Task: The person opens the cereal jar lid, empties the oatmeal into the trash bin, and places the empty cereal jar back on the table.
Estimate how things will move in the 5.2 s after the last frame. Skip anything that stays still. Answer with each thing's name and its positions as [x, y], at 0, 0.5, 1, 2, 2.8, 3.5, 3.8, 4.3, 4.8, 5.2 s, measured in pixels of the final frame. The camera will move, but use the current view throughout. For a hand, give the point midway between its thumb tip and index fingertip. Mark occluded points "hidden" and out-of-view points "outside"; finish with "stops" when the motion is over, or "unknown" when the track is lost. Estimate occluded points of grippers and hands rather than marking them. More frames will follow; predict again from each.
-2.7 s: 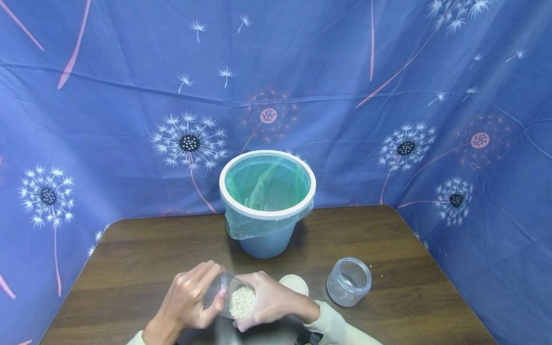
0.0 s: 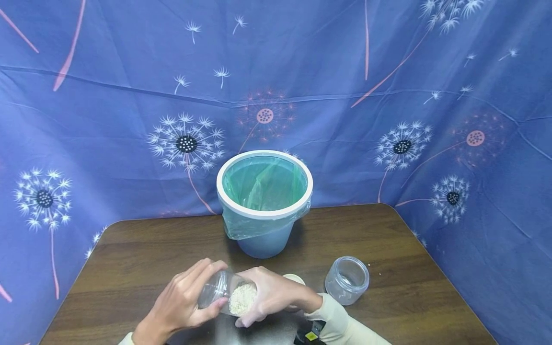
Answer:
tall clear plastic cereal jar: [236, 295] [233, 303] [233, 303] [231, 306] [230, 299] [230, 293] [230, 292] [230, 287] [232, 287] [237, 299]
clear plastic jar lid: [213, 288] [210, 297] [210, 297] [208, 299] [208, 291] [208, 285] [209, 285] [210, 279] [211, 280] [212, 291]
left hand: [228, 285] [223, 292] [222, 292] [221, 294] [221, 287] [220, 277] [219, 278] [218, 274] [225, 274] [227, 289]
right hand: [239, 318] [235, 328] [233, 328] [230, 327] [229, 319] [233, 307] [232, 308] [235, 298] [236, 302] [239, 323]

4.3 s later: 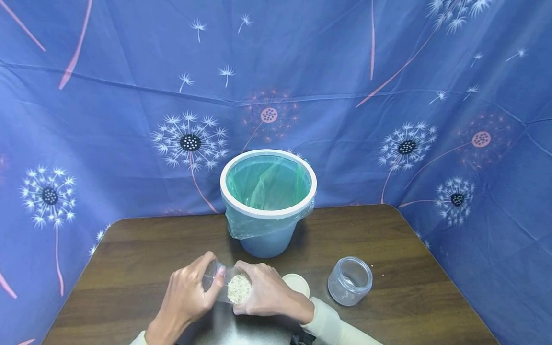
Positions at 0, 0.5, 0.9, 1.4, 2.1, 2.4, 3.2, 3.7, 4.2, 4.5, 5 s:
tall clear plastic cereal jar: [233, 287] [235, 286] [240, 298] [241, 310] [240, 310] [236, 307] [235, 298] [238, 295] [243, 304] stops
clear plastic jar lid: [213, 278] [214, 279] [216, 290] [214, 303] [213, 302] [212, 300] [212, 290] [213, 289] [215, 297] [216, 293] [215, 291]
left hand: [221, 273] [228, 273] [230, 288] [227, 299] [227, 297] [226, 295] [224, 285] [229, 286] [229, 295] stops
right hand: [238, 297] [239, 301] [242, 323] [241, 335] [239, 336] [236, 331] [234, 320] [240, 320] [246, 330] [245, 326] [246, 324]

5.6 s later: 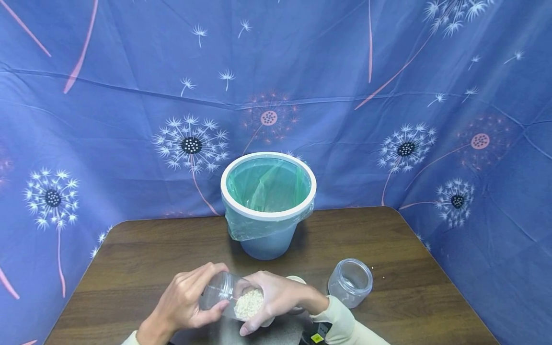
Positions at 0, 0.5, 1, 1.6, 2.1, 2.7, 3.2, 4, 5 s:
tall clear plastic cereal jar: [243, 298] [241, 293] [242, 289] [259, 282] [272, 276] [293, 250] [313, 221] [322, 191] [318, 185]
clear plastic jar lid: [216, 289] [216, 284] [216, 279] [207, 281] [214, 291] [215, 295] [214, 295] stops
left hand: [229, 289] [229, 280] [225, 275] [222, 279] [225, 290] [224, 296] [222, 299] [223, 301] [216, 195]
right hand: [244, 322] [241, 314] [244, 307] [261, 300] [276, 291] [293, 262] [313, 228] [324, 195] [322, 187]

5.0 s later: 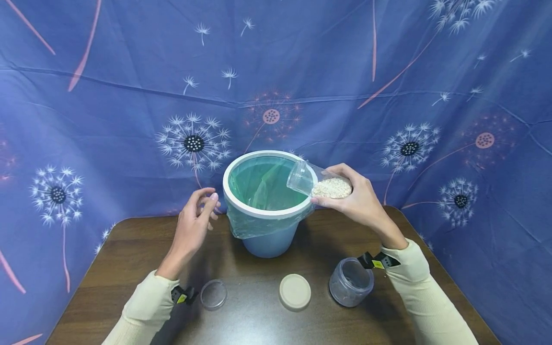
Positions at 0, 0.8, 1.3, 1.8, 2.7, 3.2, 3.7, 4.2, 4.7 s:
tall clear plastic cereal jar: [320, 184] [316, 180] [314, 179] [312, 178] [309, 176] stops
left hand: [218, 194] [234, 180] stops
right hand: [324, 186] [322, 182] [322, 181] [318, 178] [316, 175] stops

